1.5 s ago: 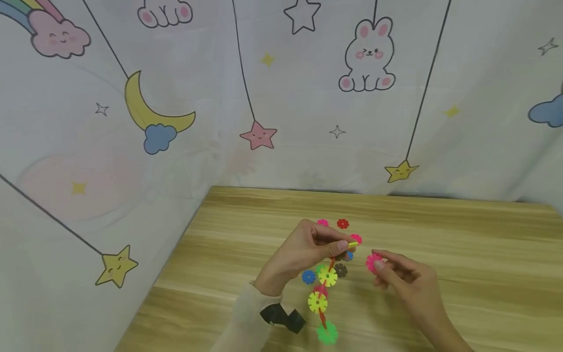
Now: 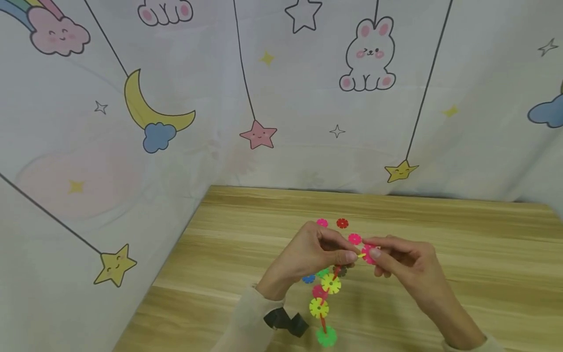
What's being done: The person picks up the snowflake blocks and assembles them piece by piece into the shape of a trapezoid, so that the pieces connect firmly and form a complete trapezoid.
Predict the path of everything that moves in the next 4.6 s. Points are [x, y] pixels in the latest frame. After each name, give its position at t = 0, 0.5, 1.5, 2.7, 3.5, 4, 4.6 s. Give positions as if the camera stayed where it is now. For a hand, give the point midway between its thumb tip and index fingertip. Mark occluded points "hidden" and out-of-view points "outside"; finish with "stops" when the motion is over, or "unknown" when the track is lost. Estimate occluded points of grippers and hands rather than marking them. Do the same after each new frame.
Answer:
multicolored snowflake block chain: [332, 284] [330, 287] [328, 291] [318, 283] stops
pink snowflake block: [371, 253] [369, 259] [363, 256] [350, 246] [352, 249] [350, 246] [350, 243]
pink snowflake block: [355, 240] [355, 240] [355, 240] [355, 240] [363, 241] [362, 234] [367, 235]
left hand: [351, 254] [354, 256] [355, 243] [342, 235] [345, 239] [342, 237] [343, 235]
right hand: [362, 247] [360, 252] [360, 249] [350, 235] [354, 239] [353, 231] [359, 233]

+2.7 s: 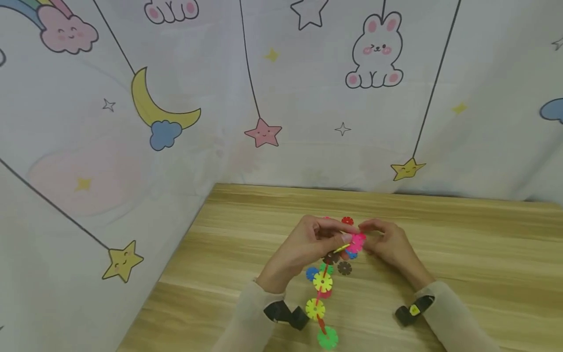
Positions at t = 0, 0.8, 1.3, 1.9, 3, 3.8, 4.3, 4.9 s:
pink snowflake block: [355, 244] [358, 247] [356, 244] [356, 241] [359, 250] [353, 251] [339, 246] [339, 241]
pink snowflake block: [362, 237] [369, 239] [368, 232] [374, 233] [372, 241] [369, 237] [353, 233] [350, 225]
left hand: [347, 234] [350, 237] [347, 235] [348, 233] [354, 229] [357, 228] [344, 221] [341, 217]
right hand: [355, 233] [359, 237] [358, 229] [365, 231] [361, 241] [357, 239] [359, 229] [349, 243]

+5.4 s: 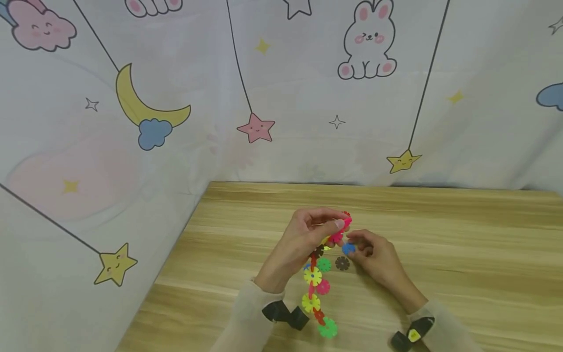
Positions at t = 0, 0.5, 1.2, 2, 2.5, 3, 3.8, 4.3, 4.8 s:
multicolored snowflake block chain: [312, 277] [311, 271] [308, 269] [311, 271] [310, 272] [317, 271] [304, 286] stops
pink snowflake block: [336, 238] [337, 236] [337, 234] [342, 238] [339, 237] [341, 234] [323, 242] stops
pink snowflake block: [344, 223] [346, 223] [346, 222] [352, 228] [350, 229] [352, 231] [333, 233] stops
blue snowflake block: [349, 249] [352, 244] [363, 231] [367, 222] [364, 225] [364, 223] [341, 226] stops
left hand: [339, 220] [340, 222] [338, 222] [344, 229] [346, 230] [347, 226] [335, 217] stops
right hand: [342, 243] [346, 240] [356, 224] [359, 215] [356, 218] [357, 216] [346, 225] [338, 249] [335, 256]

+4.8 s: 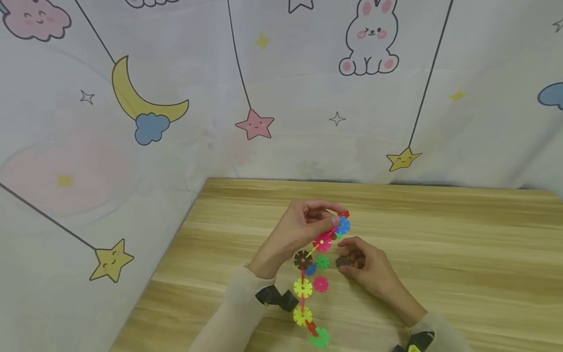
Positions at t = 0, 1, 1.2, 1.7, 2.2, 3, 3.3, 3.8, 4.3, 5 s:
multicolored snowflake block chain: [304, 287] [357, 295] [374, 291] [383, 292] [382, 305] [350, 301] [348, 293] [335, 284] stops
pink snowflake block: [323, 242] [336, 247] [343, 248] [350, 252] [351, 256] [334, 250] [327, 244] [314, 235] stops
pink snowflake block: [333, 233] [335, 233] [340, 235] [345, 239] [347, 244] [333, 239] [325, 233] hidden hidden hidden
blue snowflake block: [342, 225] [334, 221] [336, 223] [339, 227] [342, 232] [332, 224] [323, 216] [313, 209] stops
brown snowflake block: [342, 261] [360, 227] [357, 229] [353, 233] [352, 235] [342, 233] [332, 229] [319, 221] stops
left hand: [336, 216] [332, 216] [332, 218] [334, 222] [338, 226] [341, 222] [332, 217] [319, 207] stops
right hand: [334, 255] [357, 225] [354, 228] [349, 234] [348, 237] [339, 238] [345, 227] [348, 209] [338, 208] [337, 212]

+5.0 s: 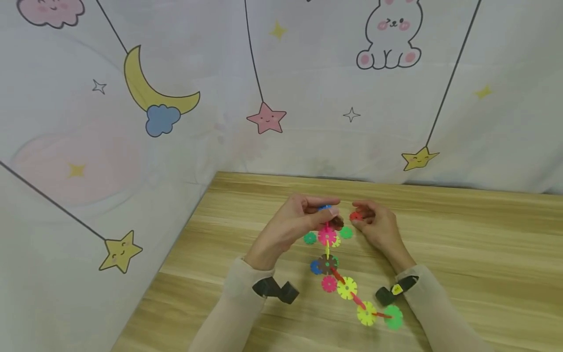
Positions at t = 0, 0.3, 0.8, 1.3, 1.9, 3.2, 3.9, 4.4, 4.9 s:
multicolored snowflake block chain: [347, 287] [348, 287] [349, 286] [350, 285] [351, 286] [356, 285] [357, 279] [359, 280] [349, 277]
red snowflake block: [356, 216] [357, 213] [361, 211] [361, 212] [360, 218] [354, 224] [350, 224] [349, 223] [343, 224]
right hand: [348, 211] [350, 211] [352, 209] [353, 210] [351, 215] [344, 221] stops

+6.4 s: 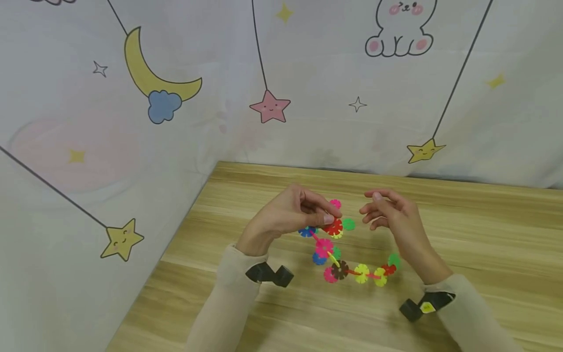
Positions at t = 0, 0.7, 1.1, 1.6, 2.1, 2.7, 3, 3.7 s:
multicolored snowflake block chain: [362, 273] [362, 274] [362, 275] [363, 274] [364, 272] [365, 271] [367, 272] [373, 278]
green snowflake block: [348, 224] [348, 224] [348, 224] [349, 226] [356, 221] [361, 213] [357, 218] [357, 223]
right hand: [361, 195] [347, 209] [344, 215] [342, 221] [350, 216] [355, 211] [353, 216] [353, 225]

